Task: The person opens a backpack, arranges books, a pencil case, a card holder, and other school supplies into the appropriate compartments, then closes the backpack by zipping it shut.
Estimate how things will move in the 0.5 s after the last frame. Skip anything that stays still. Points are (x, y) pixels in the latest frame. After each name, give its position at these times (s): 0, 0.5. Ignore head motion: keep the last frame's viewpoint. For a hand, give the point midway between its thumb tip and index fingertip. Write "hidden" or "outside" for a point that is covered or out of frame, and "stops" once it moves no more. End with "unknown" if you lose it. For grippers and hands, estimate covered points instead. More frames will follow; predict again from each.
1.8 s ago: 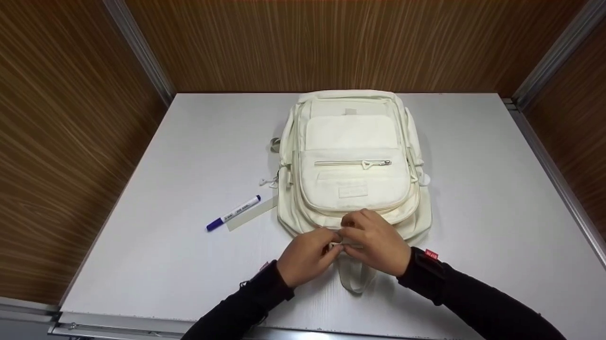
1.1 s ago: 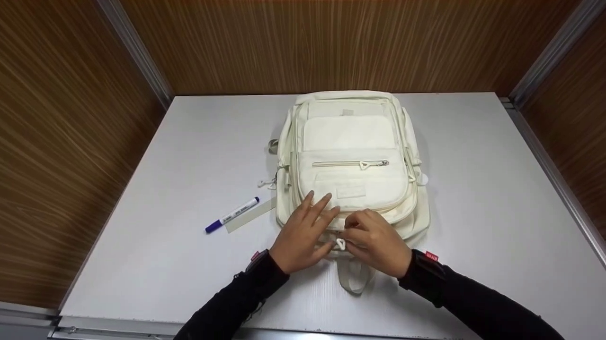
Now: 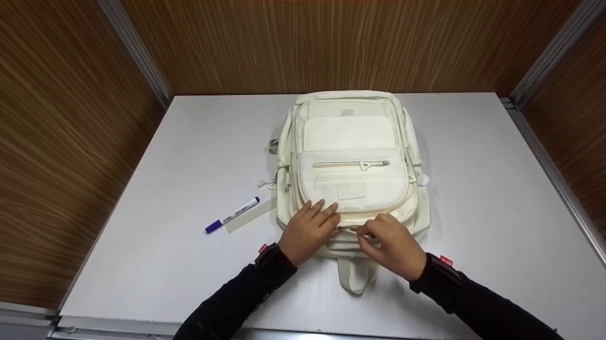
right hand: (365, 235) (396, 228)

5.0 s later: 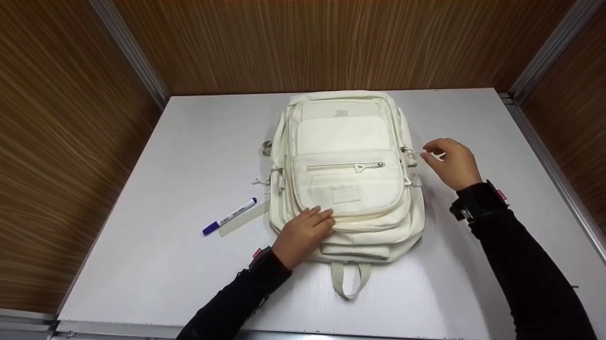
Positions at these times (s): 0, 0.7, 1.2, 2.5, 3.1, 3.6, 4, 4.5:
left hand: (338, 224) (339, 226) (333, 225) (327, 216) (330, 219) (330, 215) stops
right hand: (427, 150) (406, 180) (406, 176) (417, 182) (412, 167) (415, 178) (416, 194) (405, 219)

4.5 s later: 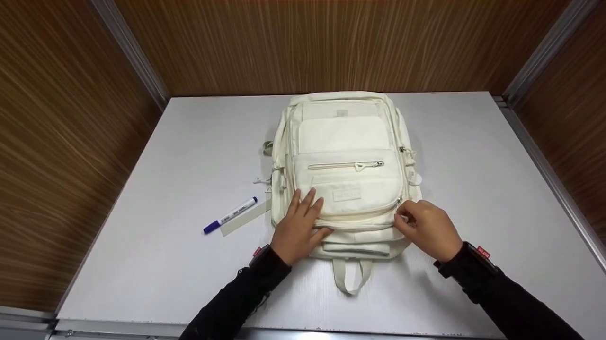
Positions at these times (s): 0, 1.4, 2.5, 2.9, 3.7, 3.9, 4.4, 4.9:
left hand: (332, 212) (354, 218) (354, 217) (353, 218) (325, 222) (316, 222) (296, 211) (290, 191)
right hand: (405, 216) (357, 224) (371, 211) stops

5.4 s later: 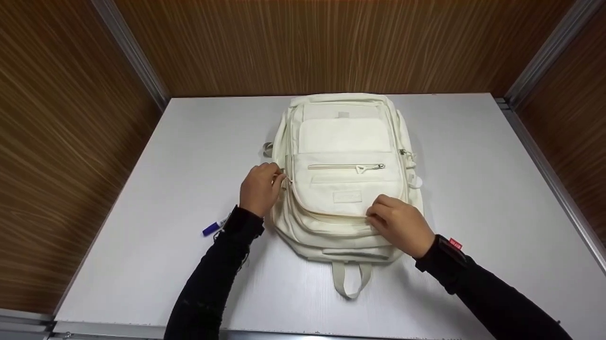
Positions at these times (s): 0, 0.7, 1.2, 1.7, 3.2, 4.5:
left hand: (289, 174) (289, 155) (289, 151) (289, 156) (246, 196) (235, 212)
right hand: (372, 216) (371, 217) (372, 216) (371, 216) (372, 212) (376, 193)

